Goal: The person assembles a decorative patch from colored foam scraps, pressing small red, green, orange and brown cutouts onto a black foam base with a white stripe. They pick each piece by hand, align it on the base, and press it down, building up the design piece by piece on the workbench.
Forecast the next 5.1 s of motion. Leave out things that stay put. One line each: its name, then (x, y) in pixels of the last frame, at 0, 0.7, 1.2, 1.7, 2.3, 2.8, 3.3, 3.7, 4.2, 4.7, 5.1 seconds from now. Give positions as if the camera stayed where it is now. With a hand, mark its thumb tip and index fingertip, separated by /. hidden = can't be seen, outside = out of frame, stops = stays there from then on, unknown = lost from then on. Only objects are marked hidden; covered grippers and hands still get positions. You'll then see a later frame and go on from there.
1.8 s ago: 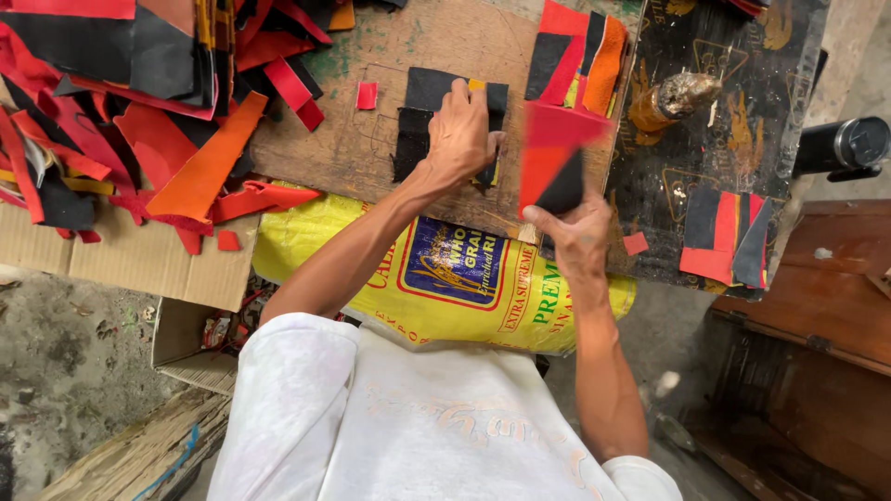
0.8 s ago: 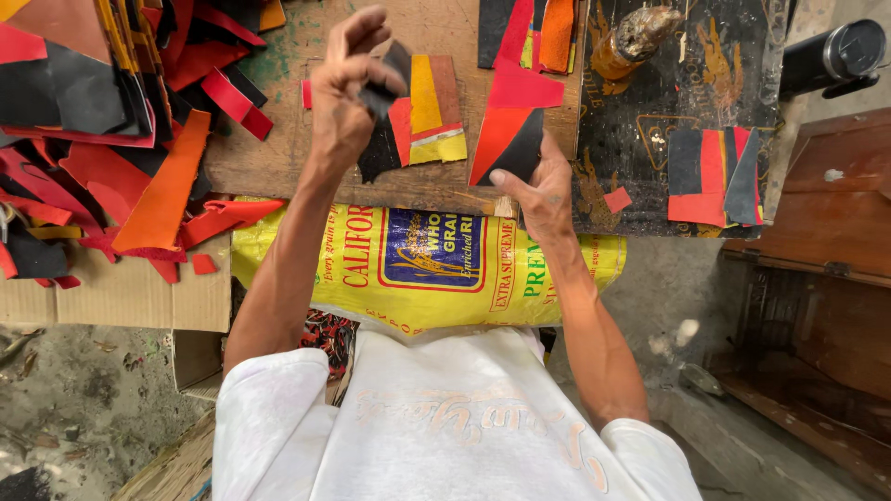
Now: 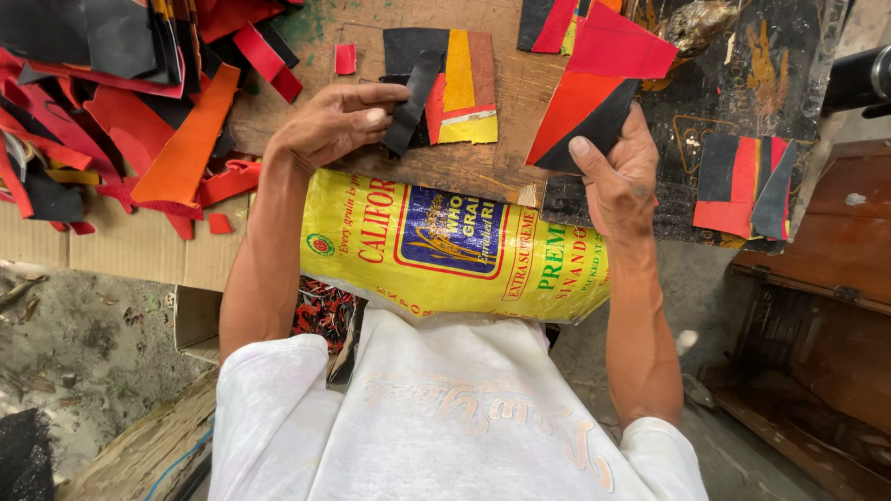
red, orange and black patchwork piece: (596, 86) (587, 92) (584, 90) (593, 93) (600, 80) (594, 80) (591, 81) (588, 83) (584, 87) (578, 92) (568, 96)
black foam strip: (411, 103) (504, 98) (516, 108) (504, 88) (504, 121) (512, 115) (512, 118) (511, 122) (510, 121) (508, 119) (502, 122)
left hand: (405, 116)/(429, 79) (491, 153)/(508, 91) (484, 157)/(519, 92) (476, 155)/(496, 76) (494, 139)/(513, 95) (508, 147)/(527, 105) (506, 149)/(528, 108) (505, 149)/(527, 109) (509, 148)/(522, 103) (509, 149)/(520, 104) (509, 157)/(517, 104)
right hand: (574, 141)/(590, 90) (543, 144)/(576, 98) (537, 149)/(576, 96) (545, 150)/(584, 102) (543, 143)/(590, 85) (534, 148)/(581, 90) (532, 150)/(577, 92) (530, 152)/(575, 92) (524, 156)/(572, 91) (521, 158)/(566, 101) (529, 151)/(647, 75)

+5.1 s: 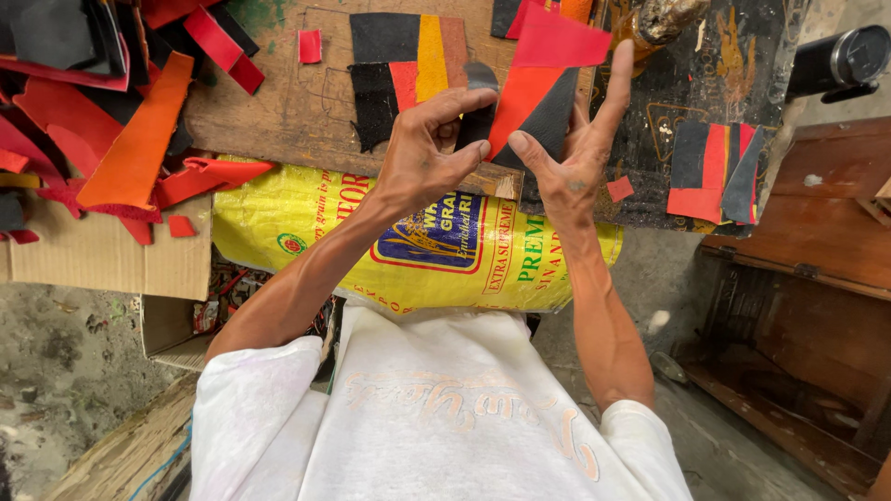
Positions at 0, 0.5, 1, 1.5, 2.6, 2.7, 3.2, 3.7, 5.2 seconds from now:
red, orange and black patchwork piece: (543, 85) (554, 83) (544, 91) (540, 97) (536, 100) (536, 102) (529, 113) (527, 119) (523, 132)
black foam strip: (477, 111) (476, 90) (477, 95) (475, 101) (471, 112) (471, 115) (469, 117) (472, 116) (473, 125)
left hand: (485, 147)/(492, 92) (485, 148)/(486, 84) (475, 144)/(481, 89) (474, 148)/(481, 95) (475, 141)/(475, 99) (475, 142)/(476, 101) (475, 144)/(478, 115) stops
right hand: (506, 142)/(621, 62) (499, 137)/(516, 96) (496, 148)/(514, 99) (492, 152)/(508, 105) (492, 155)/(506, 112) (491, 156)/(504, 113) (490, 163)/(501, 123) (488, 166)/(500, 126) (486, 162)/(499, 130)

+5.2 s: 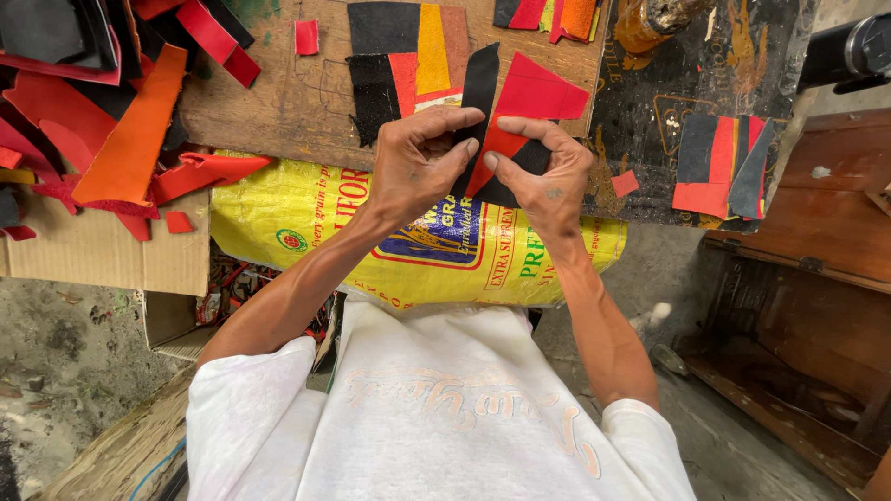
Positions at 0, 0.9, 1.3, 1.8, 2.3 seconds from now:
red, orange and black patchwork piece: (526, 125) (521, 142) (518, 145) stops
black foam strip: (475, 118) (473, 127) (469, 134) stops

